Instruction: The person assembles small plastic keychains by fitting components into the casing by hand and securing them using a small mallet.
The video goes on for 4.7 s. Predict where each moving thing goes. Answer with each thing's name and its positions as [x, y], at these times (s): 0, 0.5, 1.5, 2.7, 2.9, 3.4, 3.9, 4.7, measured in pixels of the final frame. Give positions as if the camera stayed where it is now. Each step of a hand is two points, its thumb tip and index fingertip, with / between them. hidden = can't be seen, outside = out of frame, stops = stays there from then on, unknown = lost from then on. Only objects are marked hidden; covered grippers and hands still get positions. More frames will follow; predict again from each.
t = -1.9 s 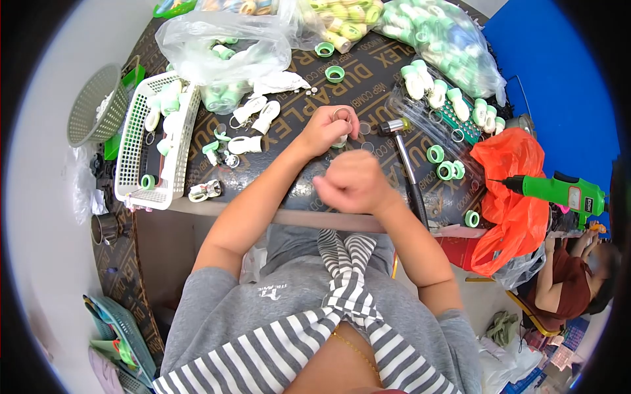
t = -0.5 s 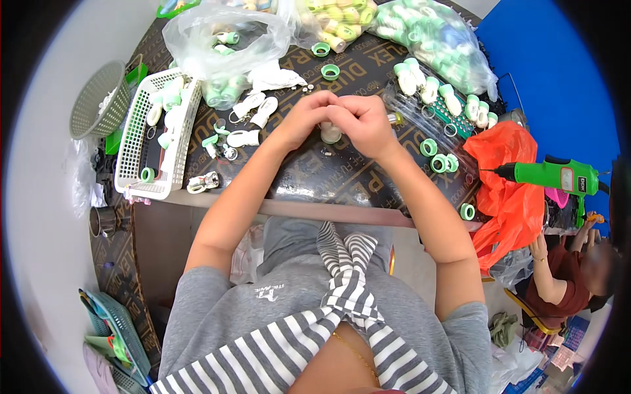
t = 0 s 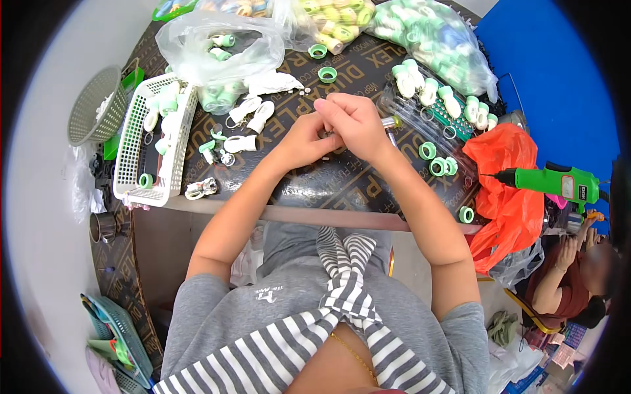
small mallet with black handle: [393, 138] [393, 138] [389, 157] [395, 135] [372, 139] [367, 144] [406, 161] [403, 166]
left hand: [341, 141]/[339, 133] [342, 134]/[347, 123] [348, 134]/[341, 130] [349, 133]/[343, 131] [348, 136]/[342, 133] [348, 136]/[337, 135] [341, 141]/[339, 122] [341, 115]/[346, 110]
right hand: [320, 103]/[332, 124] [308, 121]/[316, 113] [392, 169]/[389, 129] [400, 162]/[398, 124] [387, 170]/[381, 135] [377, 170]/[372, 136] [404, 171]/[405, 138] [329, 112]/[325, 103]

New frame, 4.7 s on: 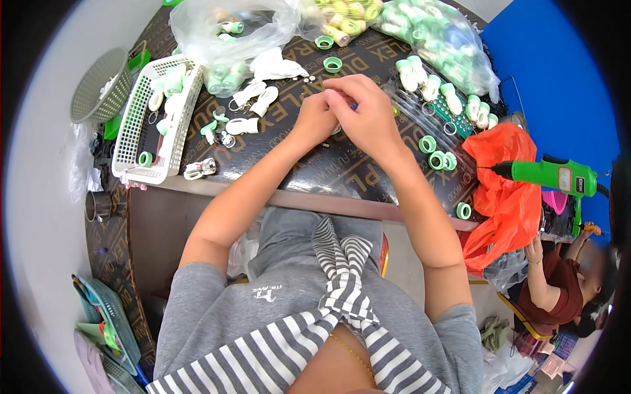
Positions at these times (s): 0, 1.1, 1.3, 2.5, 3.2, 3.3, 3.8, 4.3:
small blue-handled screwdriver: [352, 104] hidden hidden hidden [375, 133] [372, 128] [369, 129] [384, 158]
left hand: [345, 102]/[350, 98] [346, 99]/[349, 110] [352, 104]/[352, 115] [365, 120]/[356, 122] [344, 136]/[344, 115] [344, 135]/[343, 113] [348, 130]/[351, 117] [344, 130]/[346, 119]
right hand: [333, 94]/[330, 87] [342, 80]/[338, 102] [351, 102]/[354, 127] [343, 153]/[353, 166] [356, 129]/[363, 112] [358, 132]/[361, 115] [350, 122]/[358, 128] [365, 142]/[370, 151]

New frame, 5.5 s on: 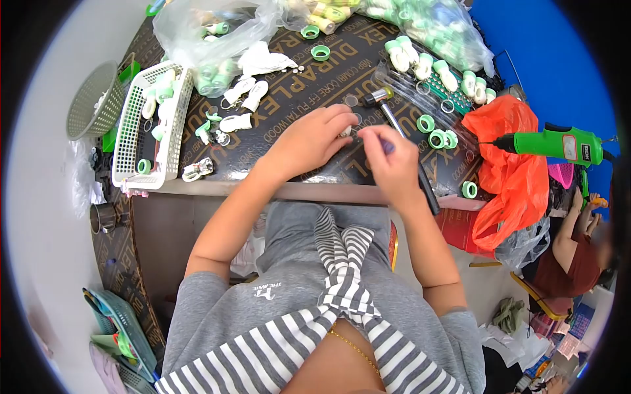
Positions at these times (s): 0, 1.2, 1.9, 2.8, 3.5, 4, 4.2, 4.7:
small mallet with black handle: [397, 128] [397, 128] [397, 128] [397, 128] [394, 140] [372, 124] [382, 111] [410, 122]
small blue-handled screwdriver: [385, 145] [376, 133] [355, 136] [344, 108] stops
white and green keychain casing: [347, 131] [329, 122] [325, 123] hidden hidden hidden hidden [326, 118]
left hand: [348, 140]/[354, 121] [329, 129]/[337, 108] [326, 129]/[329, 109] [339, 119]/[338, 110] [342, 120]/[339, 113] [343, 117]/[337, 114] [343, 118]/[338, 115] [331, 127]/[342, 104]
right hand: [366, 134]/[366, 133] [358, 129]/[359, 127] [339, 130]/[341, 127] [323, 112]/[327, 81] [409, 170]/[403, 121] [397, 159]/[384, 115] [403, 148]/[390, 105] [416, 138]/[411, 106]

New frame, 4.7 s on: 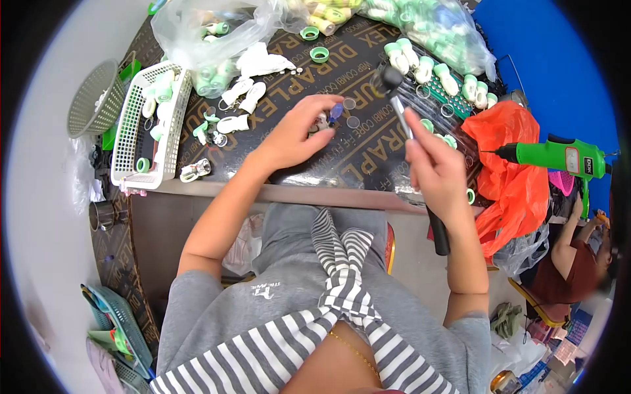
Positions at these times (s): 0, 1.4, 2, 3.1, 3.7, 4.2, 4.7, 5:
small mallet with black handle: [406, 128] [385, 115] [385, 115] [384, 139] [421, 128] [404, 149] [399, 136] [420, 120]
small blue-handled screwdriver: [336, 111] [370, 136] [352, 118] [353, 124] [353, 120] [352, 115] stops
left hand: [327, 131]/[338, 108] [331, 107]/[330, 119] [349, 128]/[351, 118] [354, 130]/[355, 121] [353, 127]/[354, 123] [352, 126]/[354, 118] [352, 123]/[350, 117] [349, 122]/[351, 116]
right hand: [412, 144]/[408, 112] [367, 129]/[371, 136] [363, 123]/[378, 98] [407, 170]/[400, 126] [421, 158]/[420, 114] [407, 165]/[400, 129] [406, 164]/[401, 123] [424, 154]/[424, 108]

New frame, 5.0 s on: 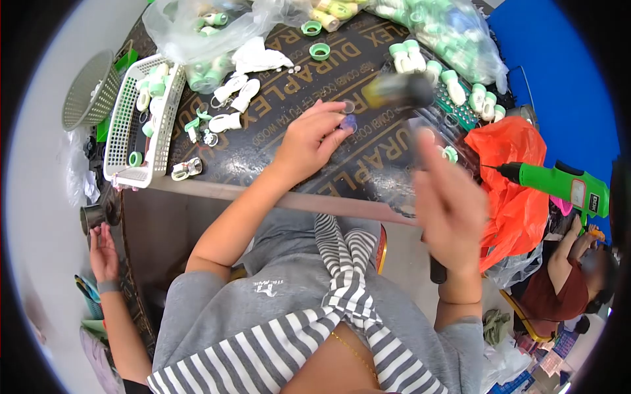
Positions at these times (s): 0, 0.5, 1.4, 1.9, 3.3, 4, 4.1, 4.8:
small mallet with black handle: [420, 143] [417, 157] [368, 145] stops
small blue-handled screwdriver: [348, 122] [313, 80] [350, 108] [361, 157] [347, 180] [377, 159] [373, 158] [359, 119]
white and green keychain casing: hidden [321, 133] [326, 125] [340, 132] [325, 124] [320, 122] stops
left hand: [345, 130]/[347, 123] [326, 98]/[335, 102] [334, 136]/[337, 110] [338, 141]/[350, 119] [329, 137]/[334, 111] [303, 141]/[318, 102] [307, 136]/[321, 100] [328, 118]/[337, 108]
right hand: [421, 179]/[426, 130] [421, 173]/[420, 138] [342, 135]/[351, 105] [346, 152]/[346, 144] [334, 175]/[337, 167] [363, 156]/[362, 146] [361, 156]/[359, 148] [350, 128]/[344, 123]

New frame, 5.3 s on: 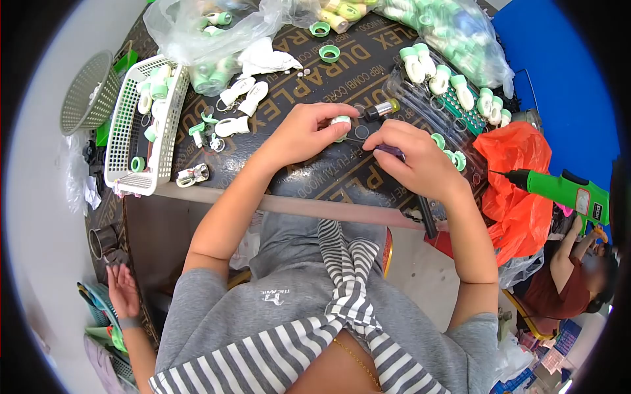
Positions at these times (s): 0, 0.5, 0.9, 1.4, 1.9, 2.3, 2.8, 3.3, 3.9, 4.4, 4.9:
small blue-handled screwdriver: [389, 150] [386, 145] [391, 156] [491, 172] [450, 164] [422, 160] [394, 157] [389, 163] hidden hidden hidden
left hand: [345, 127]/[353, 114] [346, 128]/[352, 115] [344, 128]/[351, 115] [330, 133]/[330, 111] [446, 228]/[449, 235] [375, 191]/[365, 204] [344, 131]/[338, 101] [336, 137]/[342, 107] [391, 159]/[400, 152] [437, 218]/[453, 200] [383, 240]/[398, 231]
right hand: [381, 155]/[376, 148] [378, 150]/[376, 143] [373, 159]/[369, 148] [467, 158]/[471, 142] unknown

